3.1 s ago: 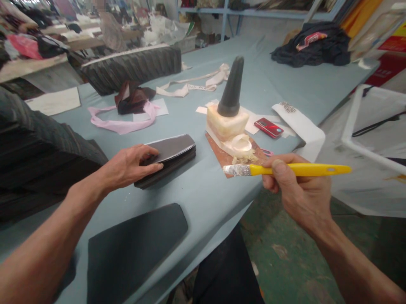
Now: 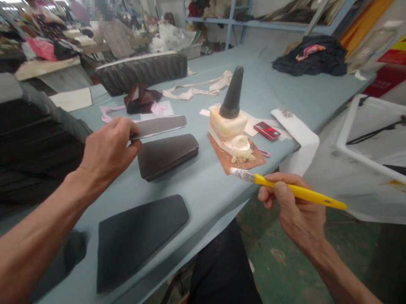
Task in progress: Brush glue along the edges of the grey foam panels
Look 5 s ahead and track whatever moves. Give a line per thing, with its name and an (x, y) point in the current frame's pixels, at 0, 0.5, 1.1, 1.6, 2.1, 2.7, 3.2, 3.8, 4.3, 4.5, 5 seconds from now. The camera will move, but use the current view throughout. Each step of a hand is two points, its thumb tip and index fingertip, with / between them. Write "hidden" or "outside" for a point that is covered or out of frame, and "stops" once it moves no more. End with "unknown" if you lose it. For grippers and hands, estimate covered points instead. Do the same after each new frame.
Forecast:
yellow-handled glue brush: (287, 188) (259, 219) (226, 293) hidden (195, 263) (188, 206) (192, 198) (191, 197) (191, 195) (193, 193) (189, 196)
grey foam panel: (151, 127) (123, 226) outside outside (53, 283) (126, 238) (143, 230) (147, 229) (149, 226) (150, 226) (147, 229)
left hand: (136, 139)/(136, 137) (83, 272)/(91, 238) outside outside outside (85, 270)/(80, 267) (102, 256)/(104, 256) (110, 257)/(110, 257) (114, 254)/(113, 250) (112, 254)/(113, 251) (110, 259)/(113, 252)
right hand: (275, 181)/(266, 183) (212, 235)/(217, 248) outside unknown

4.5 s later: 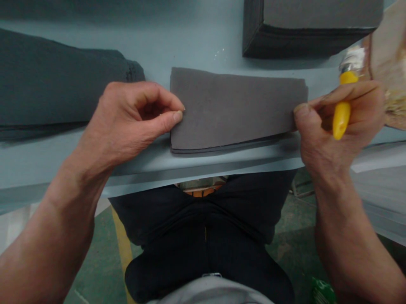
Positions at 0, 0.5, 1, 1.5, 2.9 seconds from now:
right hand: (287, 109)/(318, 104) (291, 112)/(318, 106) (290, 111)/(314, 108) (292, 112)/(308, 110) (295, 112)/(315, 110)

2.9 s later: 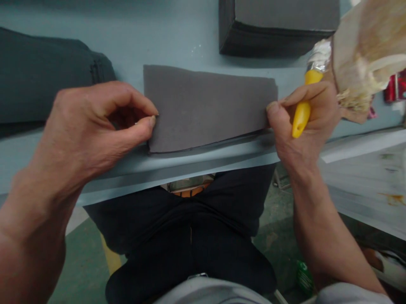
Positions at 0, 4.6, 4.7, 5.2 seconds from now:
yellow-handled glue brush: (311, 87) (293, 95) stops
grey foam panel: (208, 107) (193, 116) (191, 116) (194, 114)
left hand: (154, 117)/(153, 116) (137, 105)/(122, 79) (143, 100)/(123, 78) (217, 120)/(215, 83)
right hand: (268, 110)/(285, 108) (261, 121)/(266, 109) stops

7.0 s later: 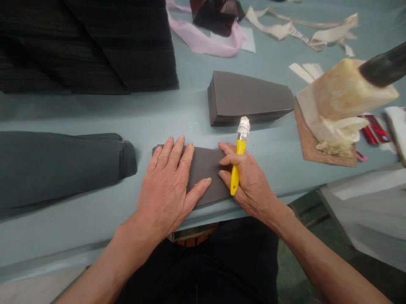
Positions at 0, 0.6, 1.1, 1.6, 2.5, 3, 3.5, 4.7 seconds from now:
yellow-handled glue brush: (240, 155) (249, 149) (261, 154) (254, 153) (340, 247) hidden hidden (216, 252)
left hand: (206, 178)/(192, 145) (193, 172)/(178, 139) (115, 165)/(135, 139) (110, 162)/(145, 132) (179, 238)/(169, 181) unknown
right hand: (221, 172)/(219, 166) (223, 169)/(226, 157) (230, 166)/(238, 153) (227, 165)/(235, 152) (272, 270)/(292, 282) unknown

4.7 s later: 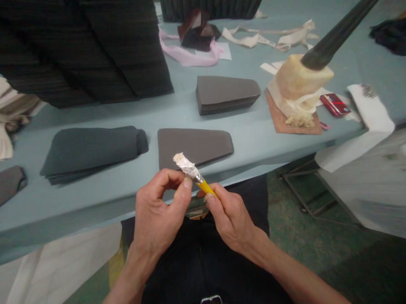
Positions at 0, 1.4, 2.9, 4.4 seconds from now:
yellow-handled glue brush: (202, 184) (199, 180) (202, 195) (205, 193)
left hand: (188, 179)/(187, 189) (188, 175)/(189, 183) (195, 194)/(200, 203) (168, 195)/(175, 208)
right hand: (206, 194)/(199, 201) (197, 177)/(195, 195) (206, 183)/(201, 216) (206, 179)/(201, 203)

